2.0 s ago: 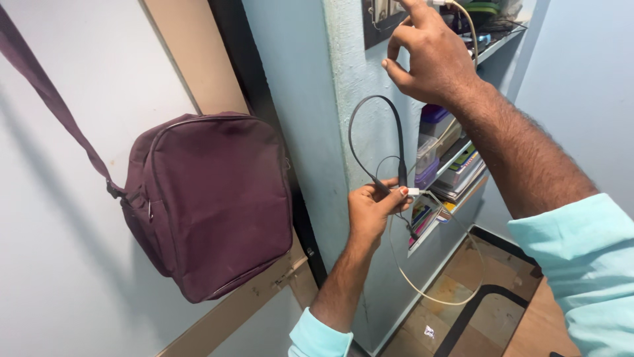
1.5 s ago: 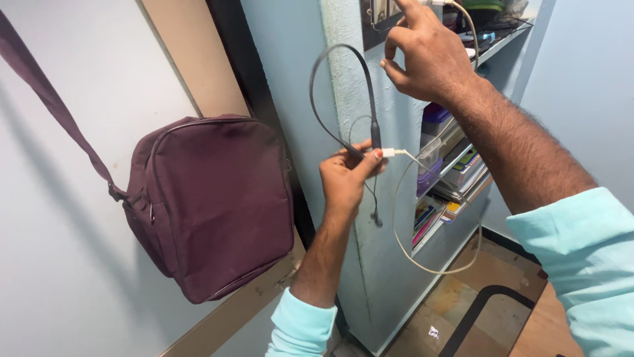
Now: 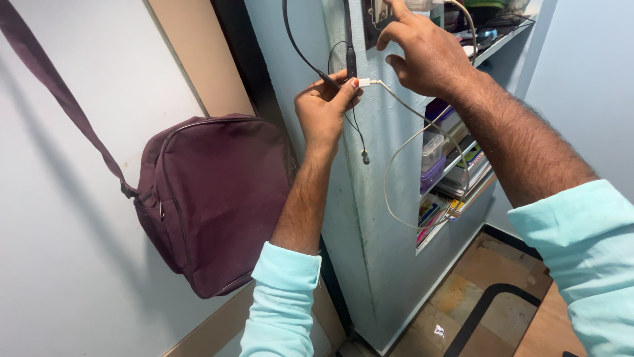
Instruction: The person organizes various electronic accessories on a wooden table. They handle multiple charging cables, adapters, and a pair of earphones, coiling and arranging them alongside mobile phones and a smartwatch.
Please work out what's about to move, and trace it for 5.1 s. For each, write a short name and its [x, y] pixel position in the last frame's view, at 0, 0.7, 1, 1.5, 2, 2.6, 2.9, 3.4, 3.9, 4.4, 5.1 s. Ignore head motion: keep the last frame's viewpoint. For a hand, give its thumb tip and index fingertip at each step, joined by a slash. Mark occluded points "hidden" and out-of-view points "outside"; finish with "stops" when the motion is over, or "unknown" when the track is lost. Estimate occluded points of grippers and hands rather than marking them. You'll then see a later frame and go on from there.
black neckband earphones: [351, 48] [357, 51] [360, 56] [376, 63] [391, 76] [433, 178] [456, 185] [454, 181] [433, 179] [435, 181] [427, 185]
white charging cable: [388, 183] [387, 184] [390, 188] [394, 191] [402, 196] [465, 295] [481, 302] [474, 298] [453, 288] [443, 294] [448, 287]
left hand: [354, 80]/[353, 72] [360, 79]/[356, 70] [362, 81]/[362, 75] [378, 91]/[374, 84] [393, 109]/[389, 99] [440, 215]/[437, 204] [461, 225]/[459, 213] [461, 223]/[459, 209] [441, 216]/[441, 205] [440, 216]/[440, 207] [432, 220]/[431, 210]
right hand: [393, 63]/[388, 49] [410, 47]/[389, 35] [416, 56]/[394, 36] [425, 68]/[416, 49] [432, 85]/[423, 64] [468, 227]/[472, 214] [475, 235]/[480, 219] [474, 230]/[477, 218] [451, 221]/[454, 208] [451, 223]/[453, 213] [464, 227]/[468, 212]

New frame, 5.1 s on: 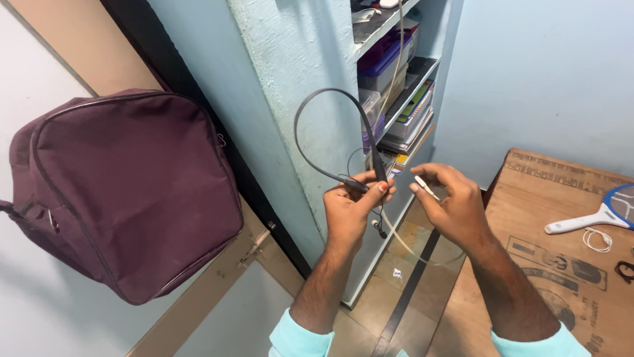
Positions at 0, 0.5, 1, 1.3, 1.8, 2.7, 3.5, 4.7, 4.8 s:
black neckband earphones: [373, 147] [419, 187] [483, 210] [499, 217] [524, 234] [478, 278] outside outside outside
white charging cable: [406, 248] [388, 115] stops
left hand: [382, 183]/[381, 172] [415, 225]/[415, 213] [456, 261]/[460, 249] [454, 257]/[457, 248] [470, 252]/[474, 248] [471, 293]/[482, 282] outside/[578, 355] outside outside
right hand: [414, 186]/[417, 169] [439, 221]/[438, 202] [465, 239]/[455, 220] [487, 236]/[476, 221] [514, 246]/[498, 237] [484, 323]/[500, 306] outside outside outside

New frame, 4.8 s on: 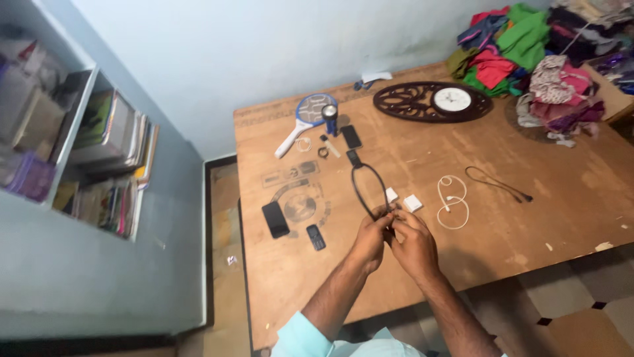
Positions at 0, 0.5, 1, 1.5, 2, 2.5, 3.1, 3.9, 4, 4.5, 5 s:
black neckband earphones: [376, 200] [370, 155] [411, 122] [417, 104] [391, 120] [375, 117] [369, 121] [375, 119] stops
left hand: [389, 214]/[393, 206] [391, 188]/[383, 171] [410, 186]/[393, 158] [403, 166]/[402, 158] [371, 164]/[372, 164] [369, 156]/[365, 157] [388, 164]/[383, 155] [363, 192]/[364, 187] [365, 195]/[367, 189] [381, 155]/[380, 152] [371, 133]/[362, 124]
right hand: [387, 231]/[389, 221] [387, 202]/[385, 188] [406, 161]/[400, 158] [415, 142]/[416, 139] [394, 149]/[395, 149] [383, 145]/[387, 144] [378, 144]/[379, 141] [394, 155]/[398, 143] [395, 152]/[399, 140] [403, 134]/[403, 126] [401, 104]/[395, 96]

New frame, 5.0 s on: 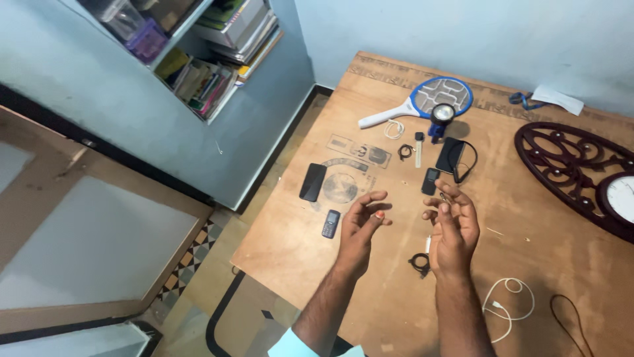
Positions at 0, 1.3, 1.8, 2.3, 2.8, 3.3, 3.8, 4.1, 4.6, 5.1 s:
left hand: [382, 214]/[382, 196] [152, 289]/[186, 228] [155, 327]/[189, 249] outside/[150, 303] outside/[54, 327] outside outside outside outside/[6, 233] outside/[19, 204]
right hand: [443, 205]/[448, 188] [335, 295]/[335, 234] [358, 312]/[347, 254] [309, 320]/[299, 272] [202, 342]/[204, 291] outside/[113, 307] [46, 354]/[60, 304] [50, 323]/[60, 282] [76, 245]/[85, 211] [86, 221]/[93, 195]

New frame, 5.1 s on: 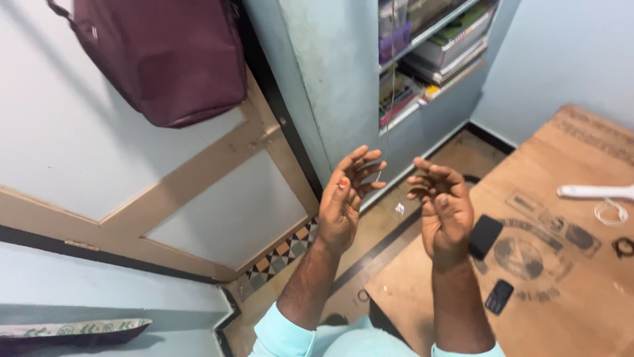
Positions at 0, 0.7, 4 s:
white charging cable: [390, 99] [390, 99] [360, 75]
left hand: [343, 178]/[363, 148] [275, 32]/outside outside
right hand: [443, 196]/[436, 167] [442, 6]/outside outside

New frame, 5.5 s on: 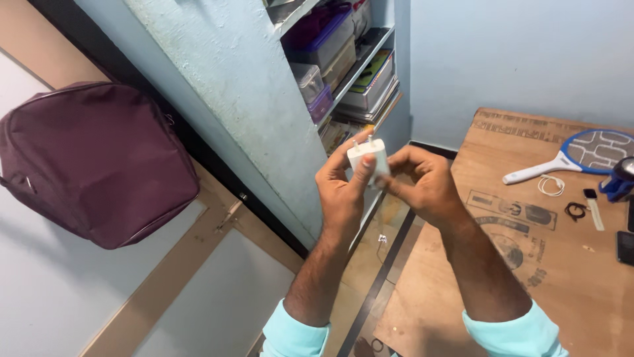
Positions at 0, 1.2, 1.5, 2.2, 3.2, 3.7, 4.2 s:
white charging cable: [380, 248] [354, 332] [375, 335] [583, 320] [496, 273] [493, 269] [518, 268]
white USB power adapter: [368, 160] [443, 253] [491, 264] outside [583, 298] [586, 292] outside
left hand: [372, 156]/[369, 136] [409, 259]/[411, 245] [433, 260]/[434, 246] outside [580, 338]/[573, 342] [555, 334]/[570, 331] [586, 318]/[598, 319]
right hand: [378, 179]/[381, 168] [425, 264]/[433, 247] [483, 278]/[491, 260] outside [571, 305]/[589, 300] [565, 297]/[595, 290] [580, 330]/[570, 330]

